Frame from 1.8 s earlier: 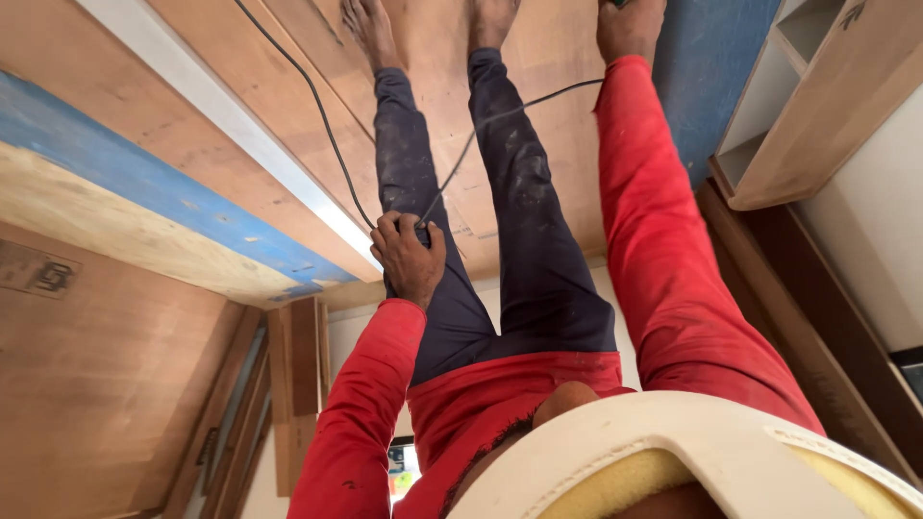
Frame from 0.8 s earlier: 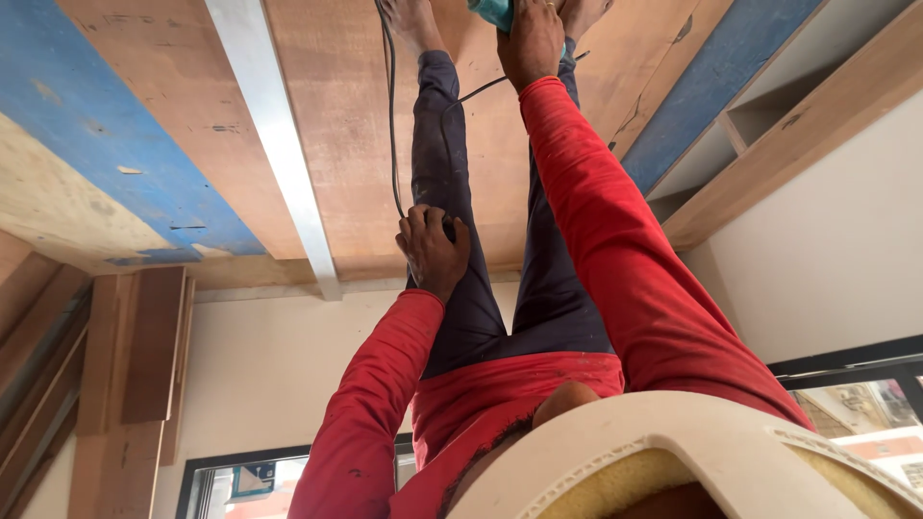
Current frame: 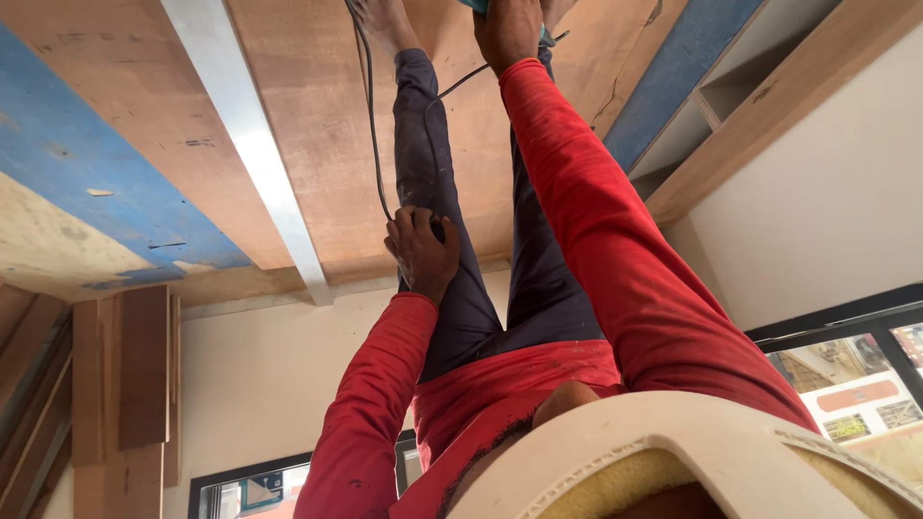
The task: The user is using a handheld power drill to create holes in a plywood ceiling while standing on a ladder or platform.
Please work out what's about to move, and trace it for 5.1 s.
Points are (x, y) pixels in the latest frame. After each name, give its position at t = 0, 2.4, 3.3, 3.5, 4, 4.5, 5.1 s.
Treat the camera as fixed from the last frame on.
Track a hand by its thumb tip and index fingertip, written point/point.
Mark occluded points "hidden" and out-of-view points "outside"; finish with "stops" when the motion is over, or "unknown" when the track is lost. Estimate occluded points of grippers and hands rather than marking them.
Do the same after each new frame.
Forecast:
teal corded power drill: hidden hidden (469, 166) (462, 163) (460, 146) (454, 147) (453, 142)
black power cord: (385, 205) (376, 211) (414, 288) (414, 287) (409, 286) stops
left hand: (446, 222)/(432, 217) (434, 226)/(422, 222) (452, 289)/(442, 286) (452, 292)/(444, 289) stops

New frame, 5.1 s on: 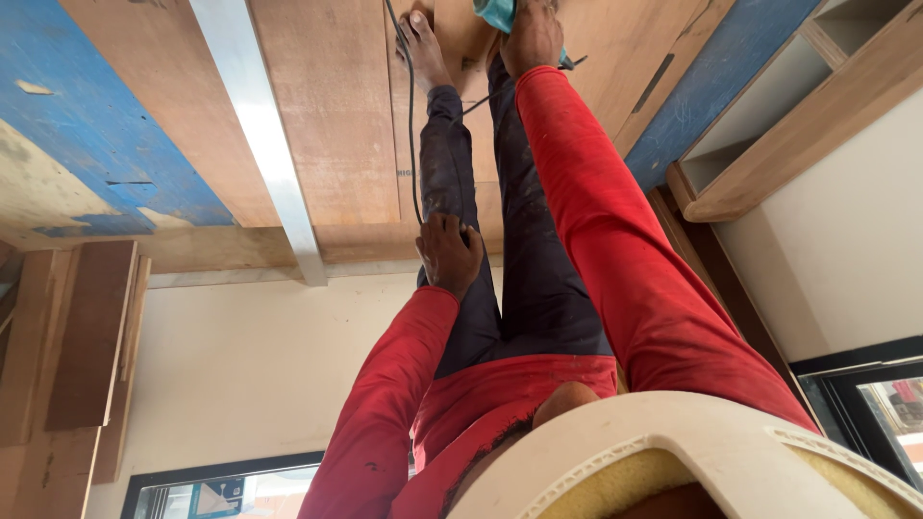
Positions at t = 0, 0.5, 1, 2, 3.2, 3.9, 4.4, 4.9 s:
teal corded power drill: (498, 13) hidden hidden (722, 48) (711, 44) (701, 38) (688, 107) (676, 168)
black power cord: (418, 211) (407, 205) (421, 213) (542, 202) (541, 202) (548, 204) (562, 199) (519, 249)
left hand: (468, 229)/(458, 226) (459, 225)/(449, 222) (475, 227)/(465, 224) (544, 213)/(530, 212) (547, 212)/(530, 210) (549, 210)/(535, 210) (564, 213)/(551, 214) (518, 252)/(510, 251)

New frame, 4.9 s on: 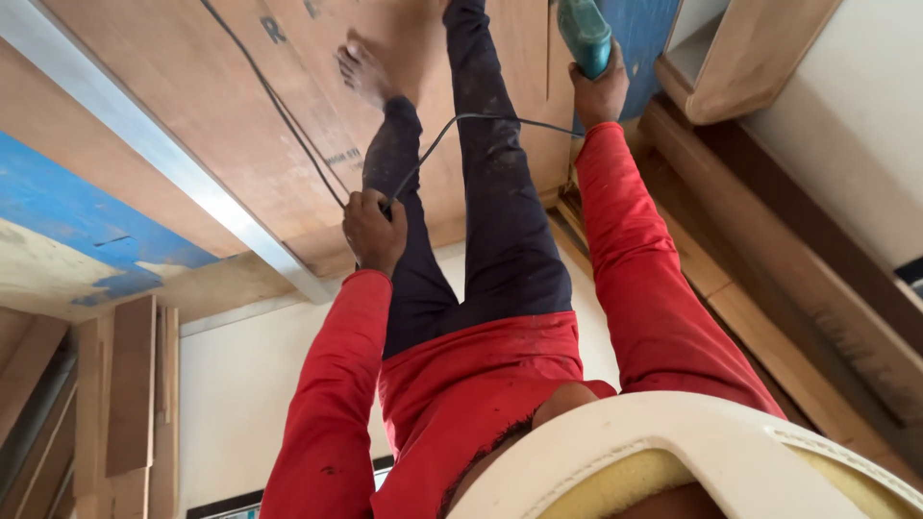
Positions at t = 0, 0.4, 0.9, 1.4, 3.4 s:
teal corded power drill: (586, 36) (496, 127) (433, 188) (402, 201) (407, 203)
black power cord: (394, 195) (420, 248) (377, 310) (352, 319) (347, 311)
left hand: (394, 198)/(383, 200) (421, 252)/(414, 254) (418, 307)/(402, 297) (401, 317)/(381, 303) (390, 315)/(373, 303)
right hand: (574, 58)/(609, 24) (509, 151)/(514, 116) (460, 199)/(439, 175) (427, 210)/(407, 188) (421, 202)/(415, 195)

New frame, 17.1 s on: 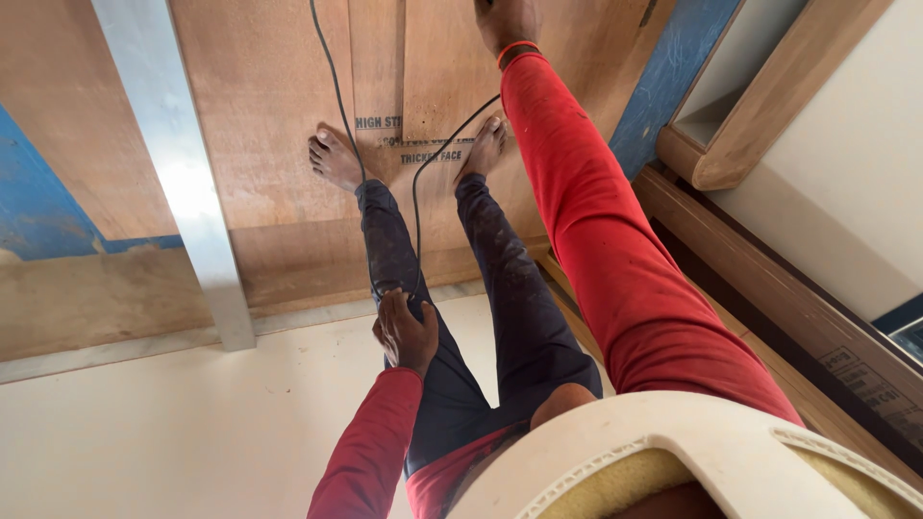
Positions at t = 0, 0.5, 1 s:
black power cord: (418, 252) (432, 257) (376, 263)

